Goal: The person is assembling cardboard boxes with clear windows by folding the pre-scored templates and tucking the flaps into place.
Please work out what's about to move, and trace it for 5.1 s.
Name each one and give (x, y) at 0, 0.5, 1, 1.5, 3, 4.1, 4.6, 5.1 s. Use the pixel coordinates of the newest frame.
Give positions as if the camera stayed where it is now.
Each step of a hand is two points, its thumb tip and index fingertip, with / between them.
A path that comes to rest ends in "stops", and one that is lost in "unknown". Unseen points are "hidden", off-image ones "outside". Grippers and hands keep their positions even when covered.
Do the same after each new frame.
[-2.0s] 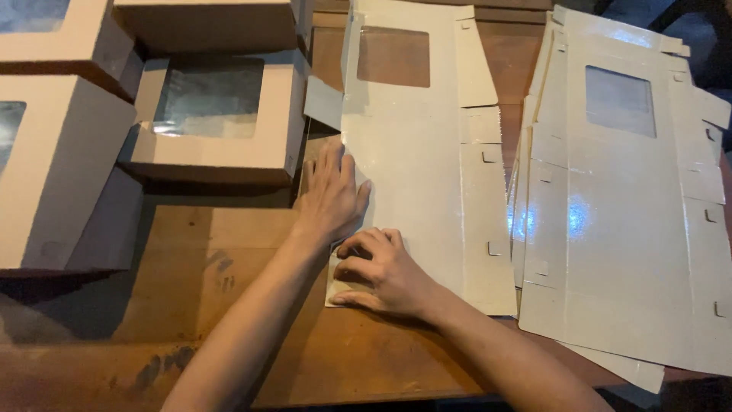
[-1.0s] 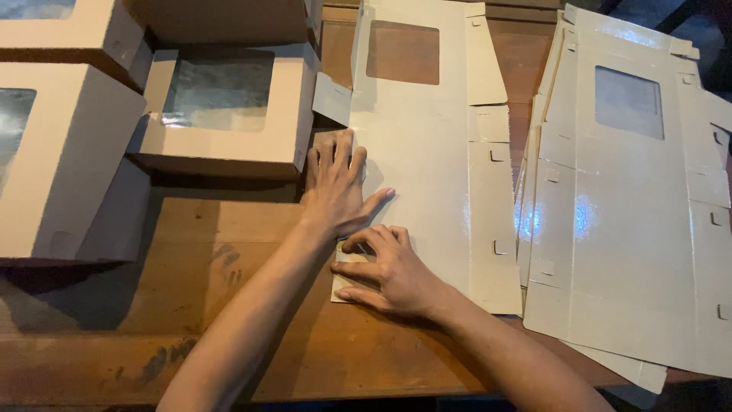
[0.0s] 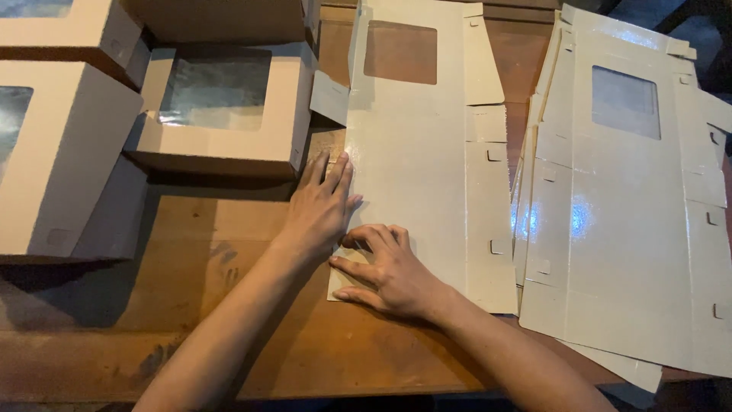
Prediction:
flat cardboard box template with clear window: (415, 152) (413, 152) (413, 153) (412, 153) (417, 120) stops
left hand: (361, 197)/(350, 167) (359, 208)/(345, 175) (357, 213)/(341, 178) (357, 223)/(341, 188) (369, 237)/(360, 210) (376, 268)/(353, 220) (382, 277)/(353, 228) (397, 305)/(361, 281)
right hand: (338, 296)/(332, 263) (339, 297)/(332, 266) (338, 298)/(337, 269) (336, 308)/(337, 270) (359, 266)/(359, 216) (363, 289)/(369, 204) stops

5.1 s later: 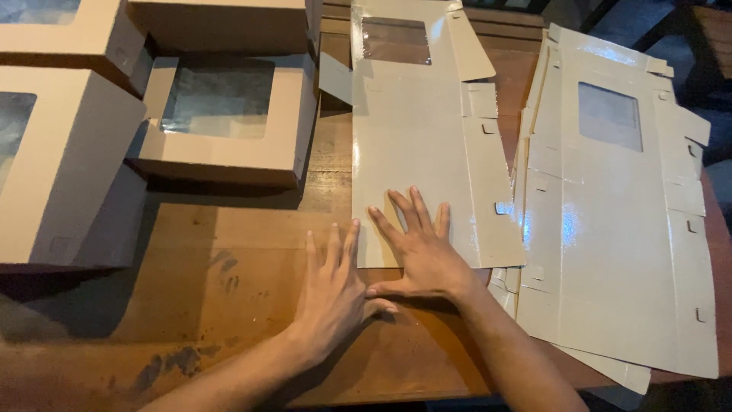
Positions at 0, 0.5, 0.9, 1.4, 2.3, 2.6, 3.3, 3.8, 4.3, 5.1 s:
flat cardboard box template with clear window: (419, 129) (418, 130) (419, 129) (419, 131) (425, 138) (416, 153) (414, 155) (419, 166) (411, 204) (409, 252)
left hand: (398, 310)/(361, 286) (403, 310)/(360, 276) (405, 317)/(375, 290) (397, 309)/(357, 265) (363, 240)/(347, 232) (361, 228)/(349, 199) (370, 181)/(352, 180) (364, 152)/(366, 174) (349, 179)/(352, 201) (367, 189)/(359, 228)
right hand: (366, 297)/(369, 206) (366, 296)/(368, 209) (367, 294)/(369, 209) (366, 297)/(368, 209) (367, 303)/(368, 218) (365, 324)/(362, 233) (474, 190)/(508, 165) (479, 207)/(508, 169) (494, 177)/(512, 171) (488, 179)/(503, 176)

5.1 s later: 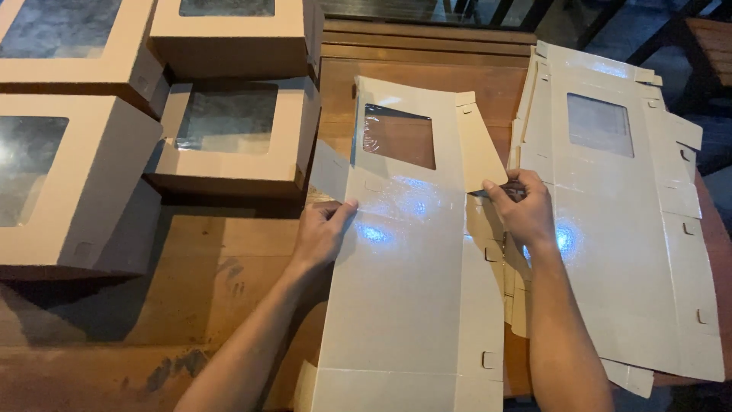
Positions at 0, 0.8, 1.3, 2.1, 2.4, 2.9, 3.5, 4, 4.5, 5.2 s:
flat cardboard box template with clear window: (406, 257) (429, 262) (429, 259) (415, 269) (415, 273) (408, 278) (409, 279) (406, 279) (399, 285) (416, 277)
left hand: (364, 197)/(356, 233) (352, 200)/(348, 192) (337, 200)/(337, 177) (362, 208)/(351, 237) (371, 216)/(372, 216) (350, 202)/(352, 226) (382, 235)/(371, 225) (367, 221)/(356, 204) (349, 206)/(346, 223) (358, 201)/(336, 194)
right hand: (481, 187)/(495, 184) (542, 165)/(536, 168) (542, 165)/(534, 164) (493, 184)/(493, 181) (481, 191)/(487, 181) (466, 205)/(487, 172) (465, 205)/(487, 175) (469, 203)/(492, 177) (459, 194)/(487, 185) (499, 179)/(512, 153)

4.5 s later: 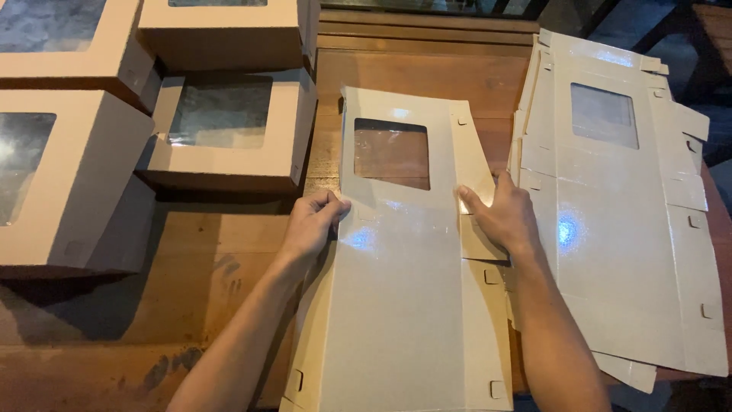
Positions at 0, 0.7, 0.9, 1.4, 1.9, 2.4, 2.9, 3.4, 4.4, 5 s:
flat cardboard box template with clear window: (398, 280) (414, 274) (416, 272) (427, 278) (402, 284) (405, 293) (401, 293) (405, 297) stops
left hand: (347, 201)/(344, 219) (354, 197)/(332, 190) (362, 206)/(344, 178) (346, 185)/(342, 171) (343, 190)/(359, 189) (354, 166)/(353, 186) (347, 184)/(334, 152) (351, 192)/(357, 160) (396, 195)/(361, 162) (388, 197)/(353, 158)
right hand: (459, 188)/(488, 178) (500, 172)/(514, 145) (505, 168)/(520, 136) (553, 177)/(577, 133) (473, 190)/(490, 153) (464, 217)/(472, 194) (466, 221)/(479, 188) (470, 223)/(490, 184) (440, 204)/(474, 171) (437, 204)/(474, 170)

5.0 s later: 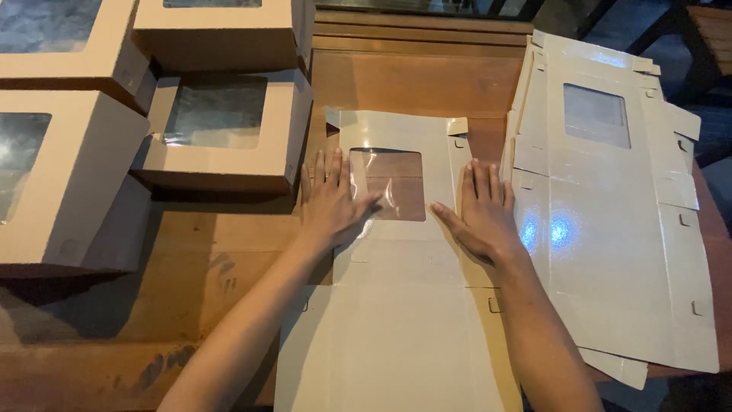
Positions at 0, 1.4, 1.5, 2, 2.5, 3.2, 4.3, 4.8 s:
left hand: (381, 196)/(347, 158) (364, 230)/(333, 203) (362, 237)/(338, 216) (374, 249)/(342, 217) (348, 252)/(344, 211) (348, 206)/(346, 176) (356, 234)/(337, 221) (375, 164)/(362, 138)
right hand: (430, 202)/(466, 169) (431, 204)/(465, 170) (432, 203)/(466, 170) (431, 203)/(466, 170) (431, 201)/(468, 170) (440, 191)/(472, 162) (435, 206)/(463, 169) (434, 206)/(461, 168)

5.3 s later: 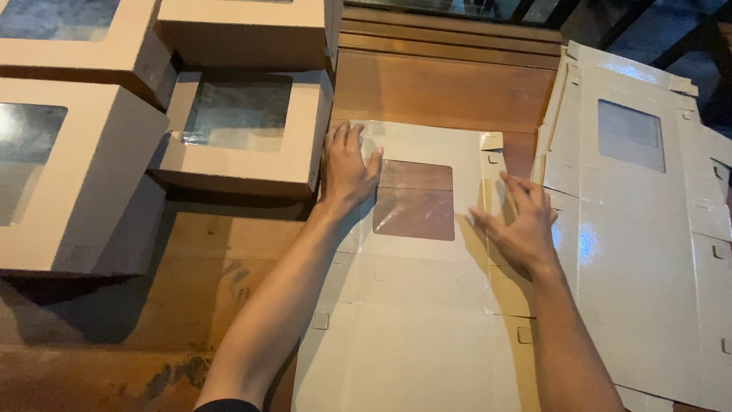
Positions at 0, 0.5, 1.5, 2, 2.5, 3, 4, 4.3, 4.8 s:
flat cardboard box template with clear window: (421, 317) (418, 318) (413, 319) (410, 324) (412, 322) (407, 316) (401, 319) (407, 311) (419, 279)
left hand: (380, 150)/(362, 127) (376, 143)/(365, 124) (382, 115)/(375, 122) (375, 103)/(362, 127) (362, 99)/(353, 107) (353, 100)/(336, 76) (352, 91)/(348, 106) (372, 92)/(353, 98) (323, 57)/(329, 35)
right hand: (469, 212)/(500, 177) (505, 196)/(515, 166) (509, 197)/(512, 171) (505, 200)/(509, 171) (508, 193)/(511, 168) (494, 204)/(507, 182) (483, 207)/(479, 199) (498, 193)/(495, 190) (547, 183)/(543, 167)

